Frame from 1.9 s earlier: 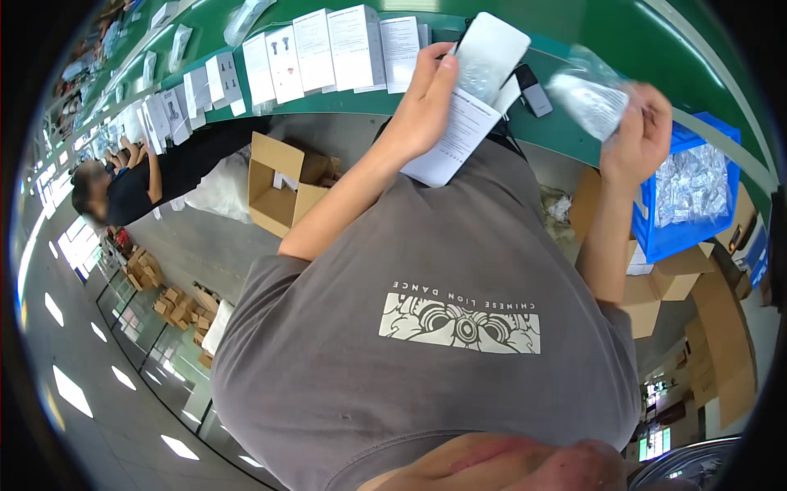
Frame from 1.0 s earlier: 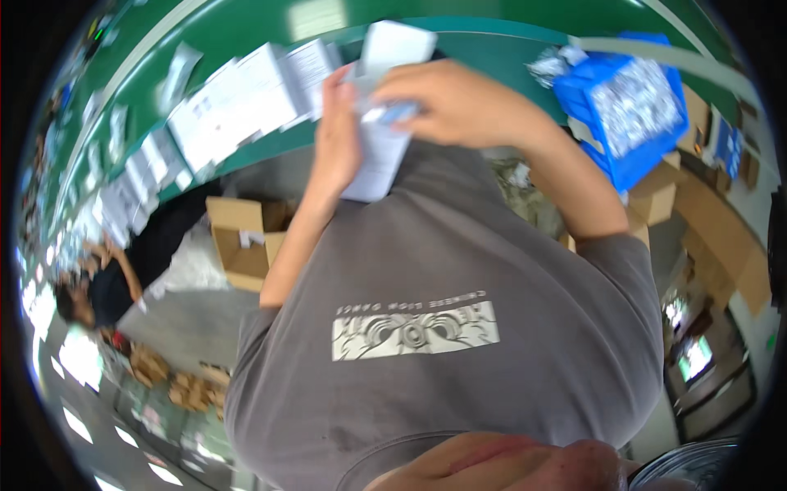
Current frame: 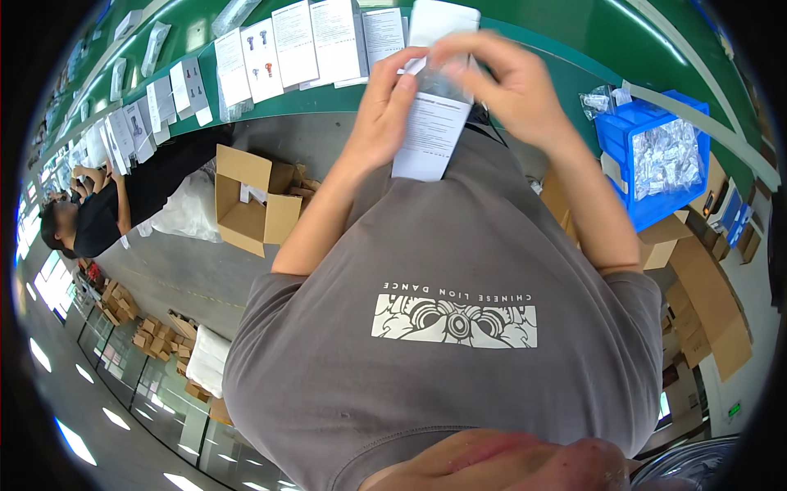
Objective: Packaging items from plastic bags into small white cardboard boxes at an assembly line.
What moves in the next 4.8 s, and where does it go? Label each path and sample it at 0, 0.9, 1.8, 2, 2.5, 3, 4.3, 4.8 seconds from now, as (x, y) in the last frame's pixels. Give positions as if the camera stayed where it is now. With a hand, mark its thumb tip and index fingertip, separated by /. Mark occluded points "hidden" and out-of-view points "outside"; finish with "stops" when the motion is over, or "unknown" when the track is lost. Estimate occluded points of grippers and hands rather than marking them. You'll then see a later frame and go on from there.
white cardboard box: (433, 126) (417, 131) (380, 104) (400, 48) (373, 30) stops
white cardboard box: (188, 86) (188, 86) (188, 86) (188, 86) (198, 90) (211, 135) (250, 157) (259, 167)
bubble-wrapped handheld fan: (236, 12) (236, 12) (236, 12) (236, 12) (236, 12) outside (107, 171) (200, 125)
left hand: (412, 80)/(425, 58) (433, 109)/(427, 78) (386, 77)/(362, 50) (256, 52)/(260, 38) (201, 89)/(180, 97) (189, 139)/(200, 135) (183, 143)/(191, 126) (195, 138)/(208, 111)
right hand: (441, 106)/(429, 99) (440, 72)/(429, 53) (413, 98)/(405, 57) (435, 24)/(433, 4) (411, 6)/outside outside (148, 73)/(145, 42) (208, 142)/(213, 106)

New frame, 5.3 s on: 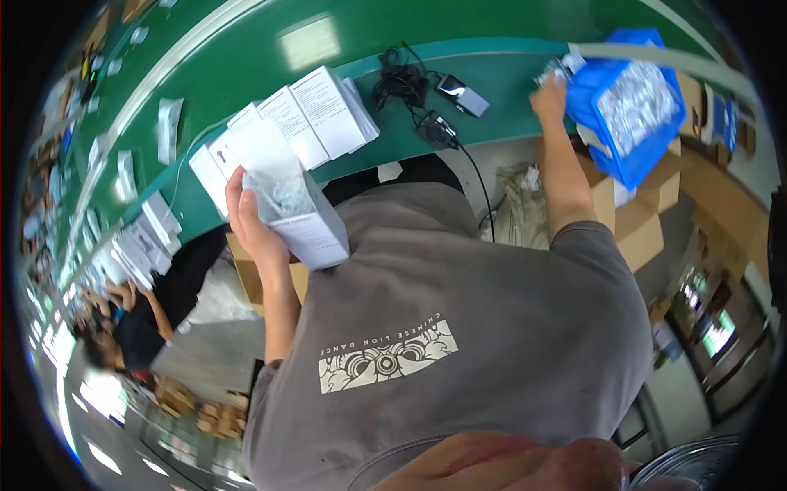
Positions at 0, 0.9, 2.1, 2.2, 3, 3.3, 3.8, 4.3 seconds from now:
white cardboard box: (301, 218) (366, 202) (371, 205) (371, 205) (400, 142) (450, 92) (328, 119) (328, 119)
small clear accessory bag: (552, 74) (308, 187) hidden hidden hidden hidden hidden hidden
white cardboard box: hidden hidden hidden hidden (154, 256) (154, 256) (208, 242) (213, 196)
left hand: (241, 193)/(244, 166) (290, 178)/(280, 158) (352, 205)/(331, 175) (353, 205)/(328, 174) (378, 168)/(340, 129) (321, 194)/(292, 165) (216, 243)/(214, 220) (227, 197)/(221, 178)
right hand: (540, 89)/(552, 75) (320, 189)/(302, 177) (334, 175)/(318, 175) (338, 177)/(321, 177) (406, 154)/(399, 111) (454, 91)/(446, 69) (260, 124)/(261, 125) (293, 46)/(294, 53)

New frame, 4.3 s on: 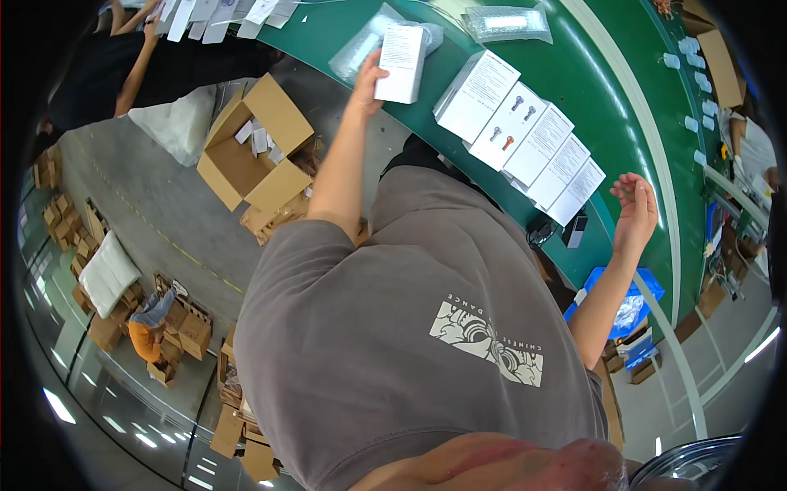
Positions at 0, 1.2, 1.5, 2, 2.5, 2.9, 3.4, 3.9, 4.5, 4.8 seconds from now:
white cardboard box: (401, 64) (436, 73) stops
white cardboard box: hidden outside outside (490, 69) (497, 107) (480, 132) (497, 165) (485, 174) (513, 167) (537, 183)
bubble-wrapped handheld fan: (507, 23) (536, 30) (582, 28) (688, 166) (668, 185) (631, 172) (670, 225) (568, 147) (517, 128) (527, 135)
left hand: (386, 72)/(391, 49) outside outside (463, 84)/(471, 50) (476, 141)/(480, 87) (445, 132)/(452, 112) (536, 130)/(542, 121) (521, 117)/(528, 119) (543, 116)/(539, 99) (571, 136)/(562, 118)
right hand: (638, 182)/(628, 173) (558, 52)/(552, 35) (600, 49)/(586, 28) (702, 161)/(700, 135) (688, 151)/(691, 134) (612, 148)/(624, 130) (692, 211)/(689, 180) (539, 160)/(554, 134) (625, 237)/(631, 223) (587, 293)/(594, 301)

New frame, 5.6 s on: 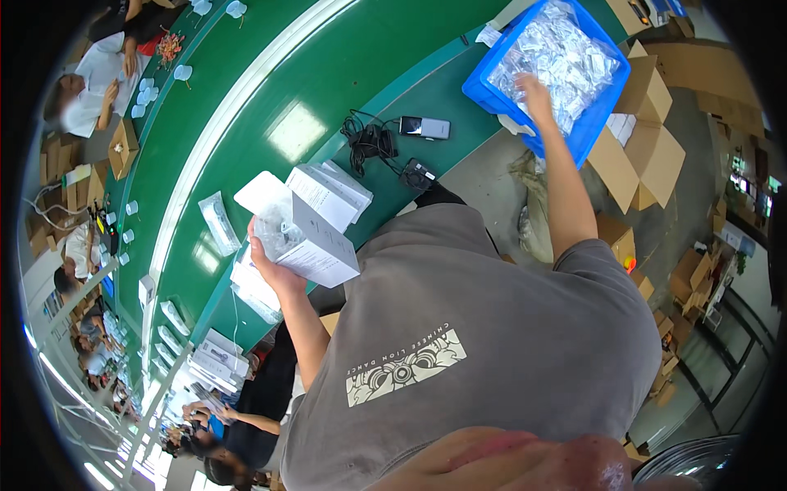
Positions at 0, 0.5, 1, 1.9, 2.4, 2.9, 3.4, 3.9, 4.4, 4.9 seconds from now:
white cardboard box: (310, 243) (318, 254) (338, 244) (337, 288) (324, 292) (326, 290) (317, 287) (322, 283) (319, 268) (258, 316)
bubble-wrapped handheld fan: (278, 231) (291, 246) (305, 226) hidden hidden hidden hidden hidden hidden hidden
small clear accessory bag: hidden (562, 64) (407, 67) hidden hidden hidden hidden hidden hidden hidden
left hand: (248, 240)/(258, 213) (260, 255)/(267, 229) (270, 233)/(284, 213) (271, 285)/(274, 261) (285, 303)/(277, 282) (300, 290)/(292, 276) (288, 291)/(273, 279) (304, 277)/(276, 267) (305, 276)/(272, 264) (251, 321)/(244, 311)
right hand: (515, 79)/(517, 75) (556, 71)/(559, 70) (425, 55)/(424, 39) (315, 308)/(309, 287) (298, 286)/(288, 287) (271, 270)/(257, 273) (283, 280)/(275, 281) (289, 287)/(283, 284) (331, 279)/(303, 249) (282, 257)/(274, 253)

